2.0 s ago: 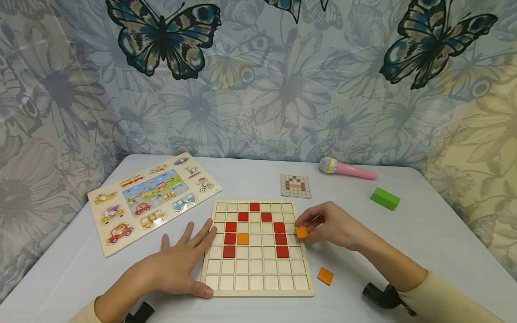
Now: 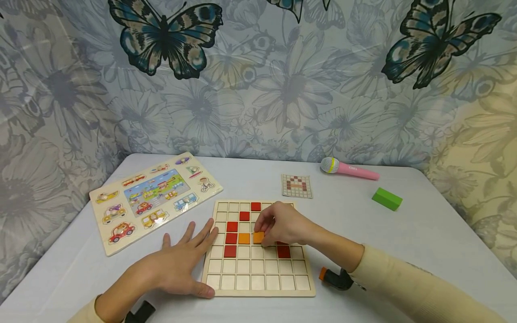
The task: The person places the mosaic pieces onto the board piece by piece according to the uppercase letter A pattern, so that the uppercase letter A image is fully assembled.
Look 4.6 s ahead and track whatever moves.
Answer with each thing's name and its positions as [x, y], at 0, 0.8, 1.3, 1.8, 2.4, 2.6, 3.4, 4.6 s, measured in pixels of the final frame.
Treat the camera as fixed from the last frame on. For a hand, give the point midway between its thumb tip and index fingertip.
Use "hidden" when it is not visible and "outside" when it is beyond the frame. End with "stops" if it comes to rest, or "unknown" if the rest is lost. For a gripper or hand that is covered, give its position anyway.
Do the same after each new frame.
orange square mosaic tile: [323, 274] [323, 274] [323, 274] [323, 274] [323, 274] [323, 274] [328, 278] [323, 259]
right hand: [267, 242] [265, 243] [278, 241] [306, 250] [329, 269] [332, 272] [335, 279] [331, 262]

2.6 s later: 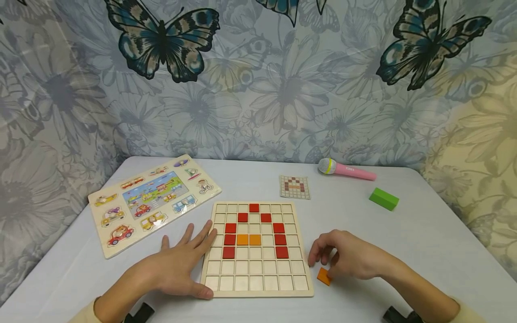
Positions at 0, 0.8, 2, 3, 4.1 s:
orange square mosaic tile: [325, 276] [325, 277] [320, 258] [287, 235] [268, 239]
right hand: [329, 271] [333, 278] [328, 261] [295, 239] [276, 243]

